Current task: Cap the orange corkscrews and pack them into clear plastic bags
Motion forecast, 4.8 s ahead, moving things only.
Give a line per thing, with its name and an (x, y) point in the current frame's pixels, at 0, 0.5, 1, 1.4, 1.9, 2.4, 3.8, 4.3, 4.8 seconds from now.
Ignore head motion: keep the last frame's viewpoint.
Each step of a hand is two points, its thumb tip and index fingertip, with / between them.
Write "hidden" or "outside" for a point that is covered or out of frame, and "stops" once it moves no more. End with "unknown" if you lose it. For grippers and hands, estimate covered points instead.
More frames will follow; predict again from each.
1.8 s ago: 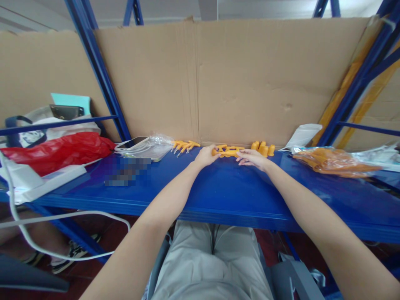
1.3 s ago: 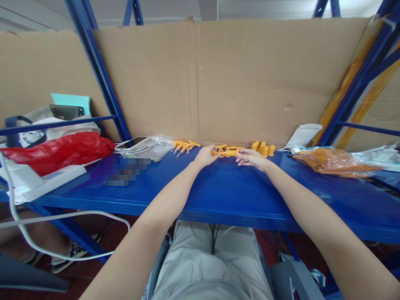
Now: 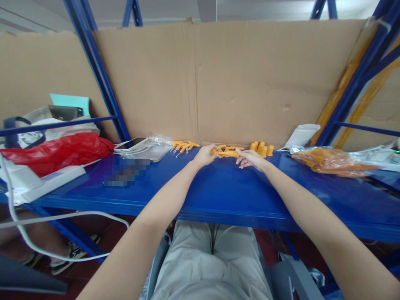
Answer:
orange corkscrew with cap: (227, 152) (228, 152) (229, 151) (228, 150) (233, 144) (239, 149) (239, 150) (240, 149) (242, 152)
left hand: (217, 156)/(217, 152) (218, 155)/(218, 151) (218, 153)/(219, 150) (215, 154)/(218, 147) (219, 162)/(223, 145) (220, 163)/(222, 156) (220, 161)/(221, 155) (220, 160)/(222, 155) (202, 156)/(198, 150)
right hand: (233, 149)/(234, 155) (234, 146)/(235, 157) (235, 144)/(236, 156) (234, 146)/(235, 153) (237, 140)/(240, 141) (234, 151)/(239, 147) (231, 161)/(228, 160) (235, 158)/(232, 161) (246, 156)/(245, 153)

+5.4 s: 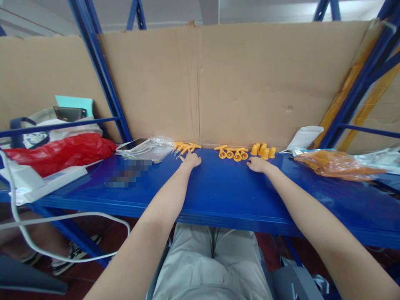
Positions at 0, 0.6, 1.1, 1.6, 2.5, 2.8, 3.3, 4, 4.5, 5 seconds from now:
orange T-handle corkscrew: (193, 148) (194, 147) (197, 148) (200, 148) (209, 151) (209, 151) (209, 151) (209, 151) (206, 157) (209, 159)
left hand: (200, 157)/(195, 155) (199, 157)/(196, 155) (196, 158)/(199, 156) (197, 156)/(200, 152) (200, 159)/(202, 155) (197, 157)/(200, 151) (201, 156)/(203, 150) (214, 159)/(219, 155) (218, 160)/(221, 161) (214, 159)/(211, 159)
right hand: (246, 162)/(247, 162) (246, 162)/(247, 162) (246, 162)/(247, 162) (246, 162)/(248, 162) (246, 162)/(247, 161) (246, 162)/(247, 162) (246, 162)/(247, 161) (246, 162)/(248, 162) (246, 162)/(247, 162) (257, 151)/(256, 148)

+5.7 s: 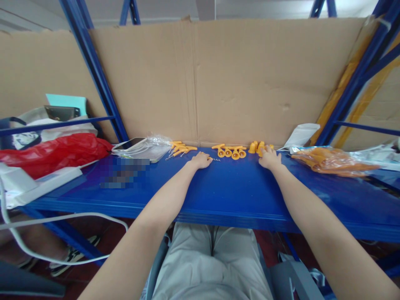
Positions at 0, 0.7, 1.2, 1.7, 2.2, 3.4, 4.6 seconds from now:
orange T-handle corkscrew: (208, 157) (208, 157) (208, 158) (209, 158) (209, 158) (211, 158) (216, 157)
orange corkscrew cap: (265, 150) (261, 156) (255, 155) (244, 157) (239, 158) stops
right hand: (260, 156)/(260, 146) (260, 153)/(261, 147) (252, 158)/(252, 155) (242, 162)/(243, 162) (238, 163)/(235, 161) (240, 164)/(238, 161) (240, 161)/(236, 158)

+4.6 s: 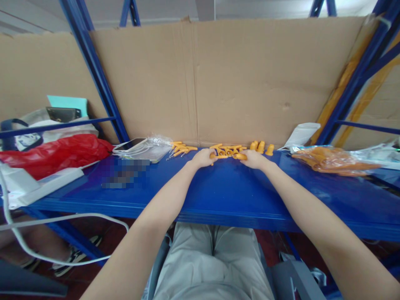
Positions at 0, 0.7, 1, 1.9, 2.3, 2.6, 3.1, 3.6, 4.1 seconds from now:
orange corkscrew cap: (240, 157) (237, 156) (237, 157) (233, 154) stops
right hand: (240, 160)/(236, 158) (238, 159)/(230, 152) (239, 160)/(229, 153) (233, 153)/(236, 156) (233, 149)/(236, 159) (232, 156)/(234, 153) (230, 153)/(235, 159) (233, 157)/(232, 151) (229, 157)/(229, 153)

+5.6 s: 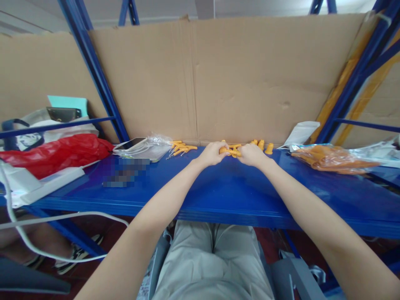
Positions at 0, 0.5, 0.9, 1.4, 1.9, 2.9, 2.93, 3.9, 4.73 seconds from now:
orange T-handle corkscrew: (223, 150) (220, 151) (221, 151) (221, 149) (223, 150) (224, 149) (224, 149) (217, 138) (234, 145)
orange corkscrew cap: (236, 152) (235, 152) (235, 152) (236, 151) (236, 152) (236, 153) (236, 153) (231, 146) (239, 150)
left hand: (228, 154)/(227, 152) (228, 152)/(222, 155) (229, 152)/(222, 155) (229, 150)/(223, 152) (230, 151)/(224, 152) (228, 153)/(224, 152) (228, 152)/(224, 152) (211, 144)/(211, 141) unknown
right hand: (236, 155)/(237, 157) (235, 153)/(237, 151) (238, 154)/(238, 153) (236, 152)/(237, 150) (237, 153)/(238, 154) (238, 154)/(238, 154) (237, 154)/(238, 154) (230, 150)/(230, 144) (241, 153)/(238, 143)

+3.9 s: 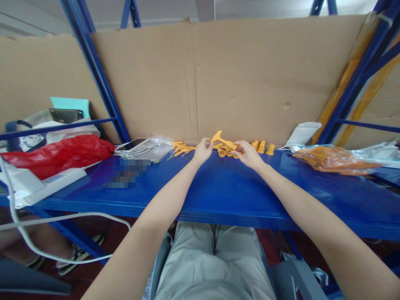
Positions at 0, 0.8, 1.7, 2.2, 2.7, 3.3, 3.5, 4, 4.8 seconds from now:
orange T-handle corkscrew: (218, 138) (235, 146) stops
orange corkscrew cap: (232, 147) (240, 151) hidden hidden hidden hidden hidden hidden hidden
clear plastic bag: (156, 146) (156, 146) (156, 146) (157, 145) (159, 140) (172, 128) (184, 131) (195, 147) (198, 155)
right hand: (232, 151)/(232, 145) (242, 154)/(240, 143) (235, 161)/(229, 147) unknown

